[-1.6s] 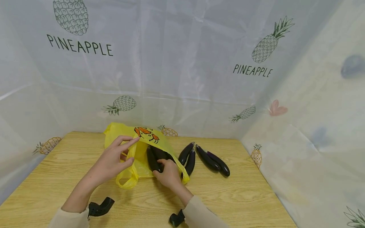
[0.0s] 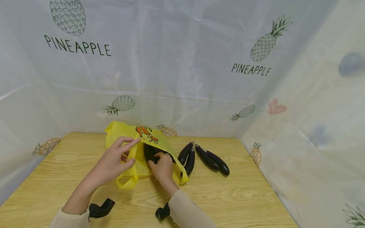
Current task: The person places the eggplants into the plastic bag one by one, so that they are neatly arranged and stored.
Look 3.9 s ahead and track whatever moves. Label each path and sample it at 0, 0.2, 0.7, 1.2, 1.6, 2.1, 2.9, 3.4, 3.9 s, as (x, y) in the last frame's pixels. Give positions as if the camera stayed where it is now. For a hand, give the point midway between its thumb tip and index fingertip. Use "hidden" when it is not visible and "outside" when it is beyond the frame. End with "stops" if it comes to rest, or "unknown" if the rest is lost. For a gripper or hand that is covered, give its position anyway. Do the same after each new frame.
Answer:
right hand: (151, 160) (151, 160) (148, 165) (162, 168) (197, 161) (222, 159) (227, 164) (227, 166) (224, 167)

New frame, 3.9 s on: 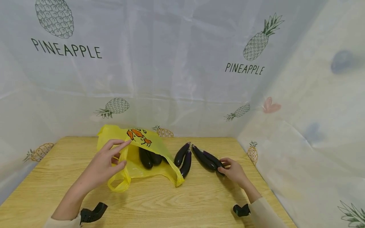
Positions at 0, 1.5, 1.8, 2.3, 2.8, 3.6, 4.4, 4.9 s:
dark purple eggplant: (214, 161) (202, 158) (195, 161) (175, 172) (162, 171) (145, 163) (137, 164) (134, 166)
right hand: (221, 168) (211, 164) (203, 169) (186, 179) (172, 178) (150, 172) (140, 170) (139, 174)

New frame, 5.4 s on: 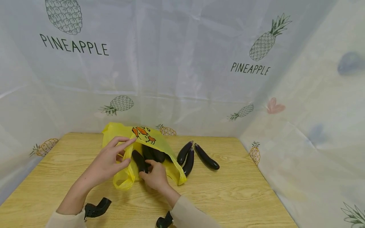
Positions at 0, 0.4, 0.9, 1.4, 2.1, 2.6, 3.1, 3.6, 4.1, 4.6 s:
dark purple eggplant: (140, 161) (139, 159) (139, 156) stops
right hand: (141, 169) (141, 167) (140, 163) (139, 160) (141, 163) (159, 161) (195, 154) (212, 162) stops

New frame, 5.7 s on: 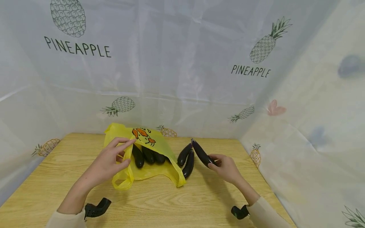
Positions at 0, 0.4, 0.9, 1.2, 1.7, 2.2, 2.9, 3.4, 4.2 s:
dark purple eggplant: (202, 155) (195, 156) (180, 163) (172, 169) (159, 170) (150, 166) (139, 163) (136, 162) (134, 162)
right hand: (210, 162) (202, 164) (190, 173) (182, 179) (168, 179) (157, 175) (143, 172) (140, 171) (135, 169)

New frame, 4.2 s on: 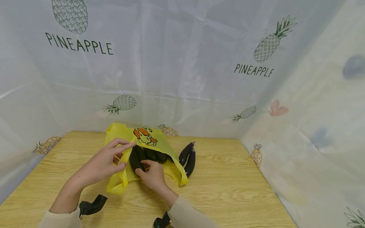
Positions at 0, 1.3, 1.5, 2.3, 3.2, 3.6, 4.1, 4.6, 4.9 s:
right hand: (137, 168) (138, 173) (138, 171) (136, 165) (138, 168) (160, 168) (188, 165) (184, 169) (185, 172)

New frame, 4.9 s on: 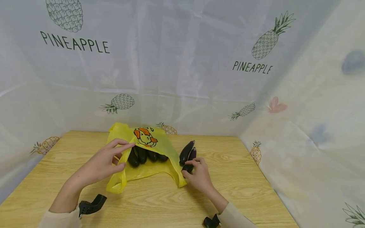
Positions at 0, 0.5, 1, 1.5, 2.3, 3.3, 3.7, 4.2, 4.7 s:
dark purple eggplant: (190, 161) (195, 161) (199, 160) (200, 161) (193, 159) (163, 171) (156, 173) (140, 168) (132, 165)
right hand: (184, 170) (192, 171) (198, 170) (203, 169) (200, 167) (171, 181) (164, 182) (145, 176) (134, 171)

